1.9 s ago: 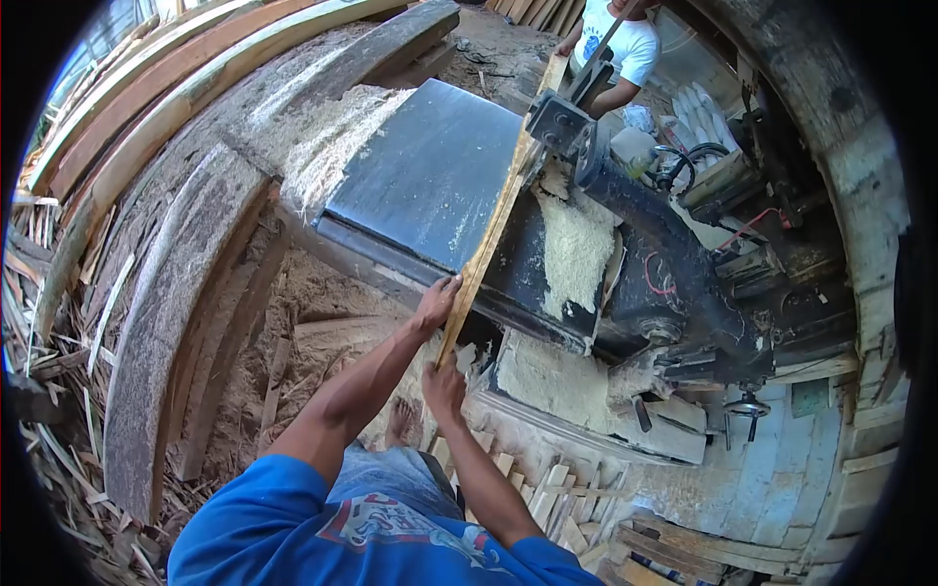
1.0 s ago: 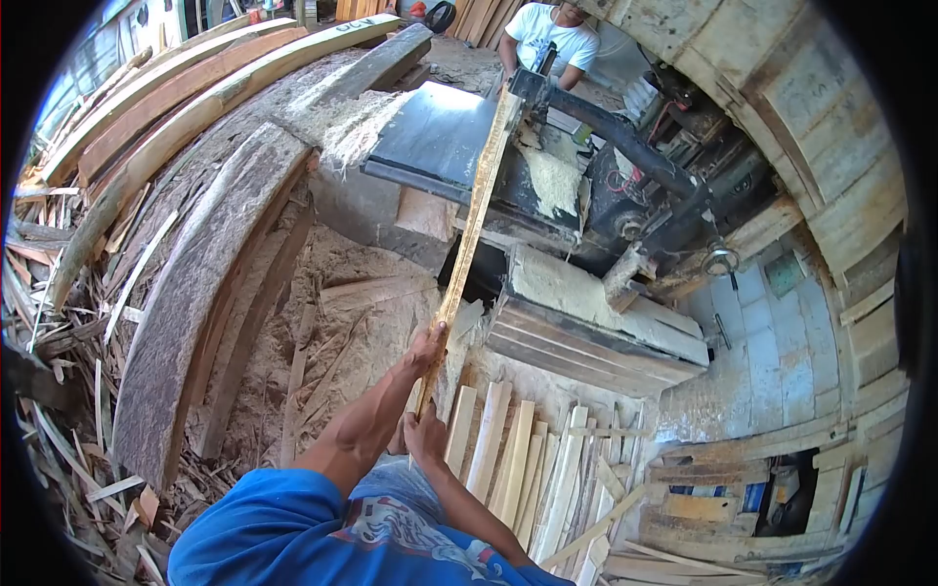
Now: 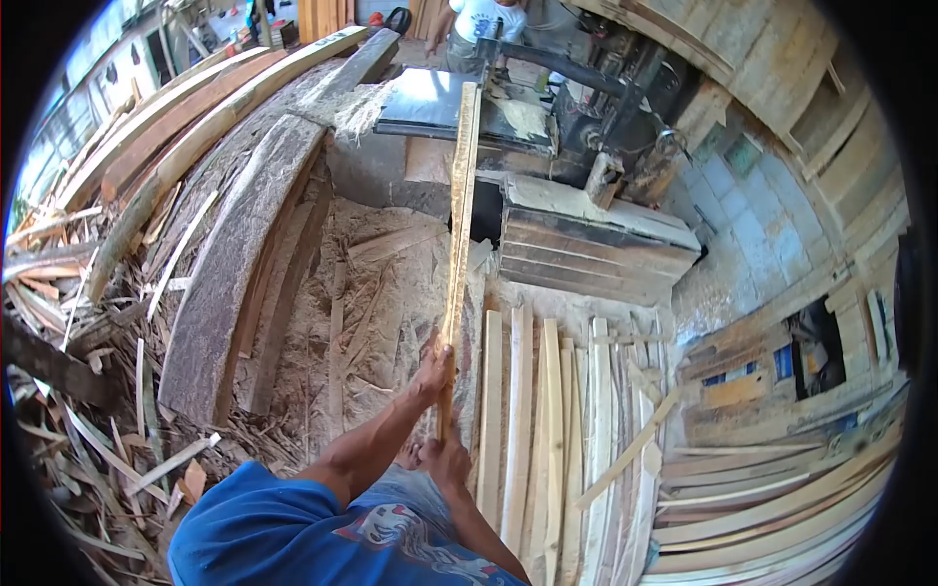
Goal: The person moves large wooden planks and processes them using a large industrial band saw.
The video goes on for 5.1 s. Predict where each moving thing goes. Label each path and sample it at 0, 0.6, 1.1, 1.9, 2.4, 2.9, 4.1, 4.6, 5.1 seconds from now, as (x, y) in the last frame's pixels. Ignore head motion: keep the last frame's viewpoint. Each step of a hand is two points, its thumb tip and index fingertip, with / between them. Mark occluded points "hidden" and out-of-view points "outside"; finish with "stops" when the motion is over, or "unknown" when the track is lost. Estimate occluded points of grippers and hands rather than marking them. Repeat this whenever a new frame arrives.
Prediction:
narrow sawn pale board: (462, 264) (532, 434) (501, 374) stops
thin yellowish offcut plank: (454, 264) (506, 362) (493, 550) (506, 549) (488, 518) hidden hidden hidden hidden
left hand: (448, 347)/(452, 357) (518, 379)/(525, 381) (504, 539)/(496, 533) (517, 569)/(514, 569) outside unknown
right hand: (435, 440)/(450, 421) outside outside outside outside unknown

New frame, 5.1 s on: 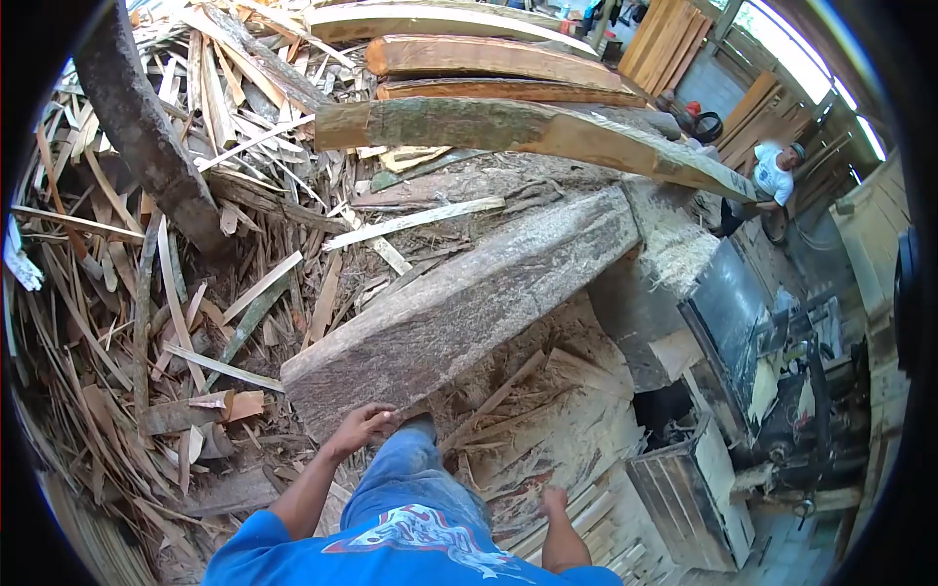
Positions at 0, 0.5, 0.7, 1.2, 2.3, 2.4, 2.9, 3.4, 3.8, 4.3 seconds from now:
large bark-edged timber slab: (542, 132) (542, 132) (542, 132) (526, 223) (607, 259) (618, 278) (653, 416) (647, 466) (704, 424) (671, 374)
left hand: (386, 416)/(391, 412) (381, 219)/(348, 193) (313, 238)/(284, 224) (331, 261)/(338, 264) (339, 290)/(353, 296) (345, 331)/(354, 331) (406, 548)/(408, 532) (439, 580)/(420, 572) (487, 525)/(454, 540) (462, 519)/(443, 520)
right hand: (544, 484)/(544, 489) (546, 346)/(551, 366) (527, 377)/(525, 398) (490, 281)/(510, 290) (535, 320)/(515, 321) (546, 344)/(523, 338) (592, 488)/(565, 485) (538, 551)/(527, 542) (643, 512)/(627, 514) (747, 492)/(754, 491)

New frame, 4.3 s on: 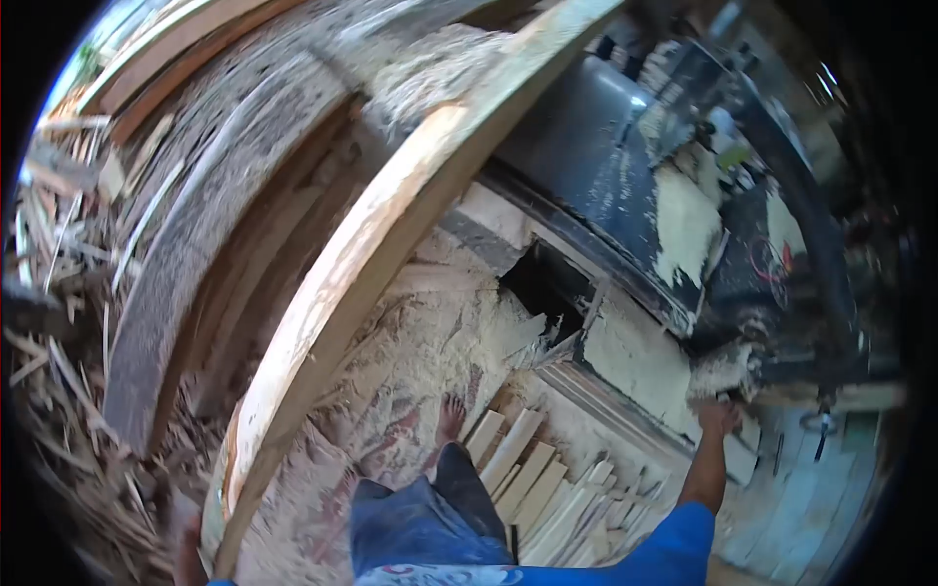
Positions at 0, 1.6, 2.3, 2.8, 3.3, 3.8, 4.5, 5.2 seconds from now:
large bark-edged timber slab: (359, 264) (447, 167) (396, 262) (471, 227) (544, 185) (602, 103) (652, 57) (652, 57)
long-handled dark swab brush: (721, 401) (608, 111) (531, 246) (577, 240) (658, 141) (575, 300) (693, 439) (722, 414)
left hand: (204, 505)/(209, 506) (262, 534)/(255, 532) (243, 526)/(257, 524) (251, 503)/(273, 510) (307, 484)/(348, 488) (473, 225)/(514, 265) (404, 344)/(391, 366) (275, 470)/(283, 469)
right hand: (708, 409)/(722, 405) (593, 118)/(606, 117) (511, 331)/(541, 301) (565, 277)/(585, 247) (638, 157)/(642, 159) (569, 365)/(567, 360) (660, 467)/(658, 469) (375, 527)/(384, 516)

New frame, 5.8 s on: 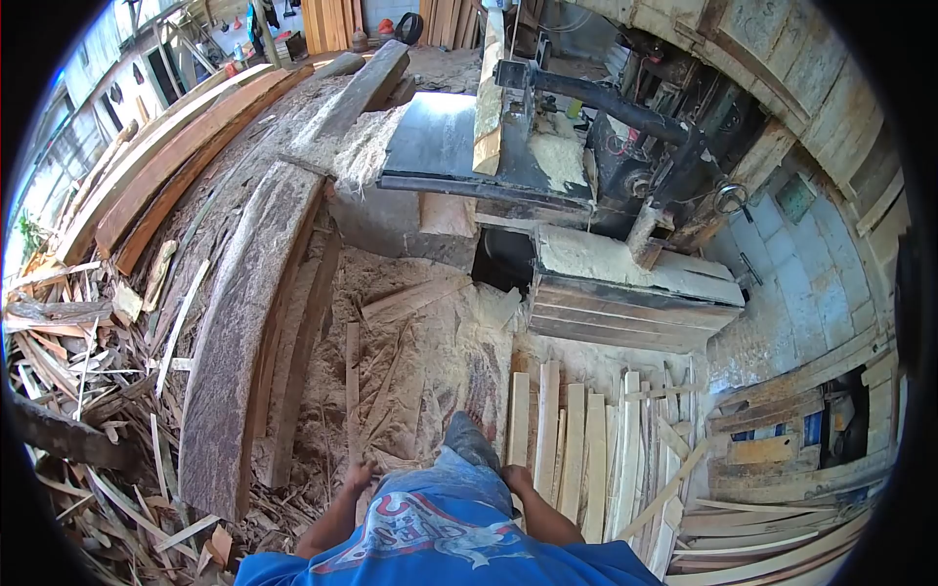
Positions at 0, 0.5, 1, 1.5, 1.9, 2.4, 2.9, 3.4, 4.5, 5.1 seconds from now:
large bark-edged timber slab: (491, 91) (491, 91) (491, 91) (489, 113) (488, 123) (487, 131) (486, 140) (485, 162) (482, 237) (476, 301)
left hand: (375, 462)/(379, 467) (378, 340)/(379, 348) (445, 233)/(443, 244) (461, 199)/(456, 214) (466, 209)/(462, 226) (471, 237)/(464, 250) (465, 263)/(461, 279) (462, 304)/(457, 318) (453, 426)/(447, 432) (443, 497)/(437, 498)
right hand: (500, 471)/(503, 475) (516, 374)/(516, 380) (508, 242)/(504, 247) (507, 168)/(506, 186) (500, 169)/(496, 183) (498, 192)/(487, 205) (496, 217)/(485, 230) (493, 250)/(488, 265) (490, 376)/(483, 375) (479, 464)/(476, 448)

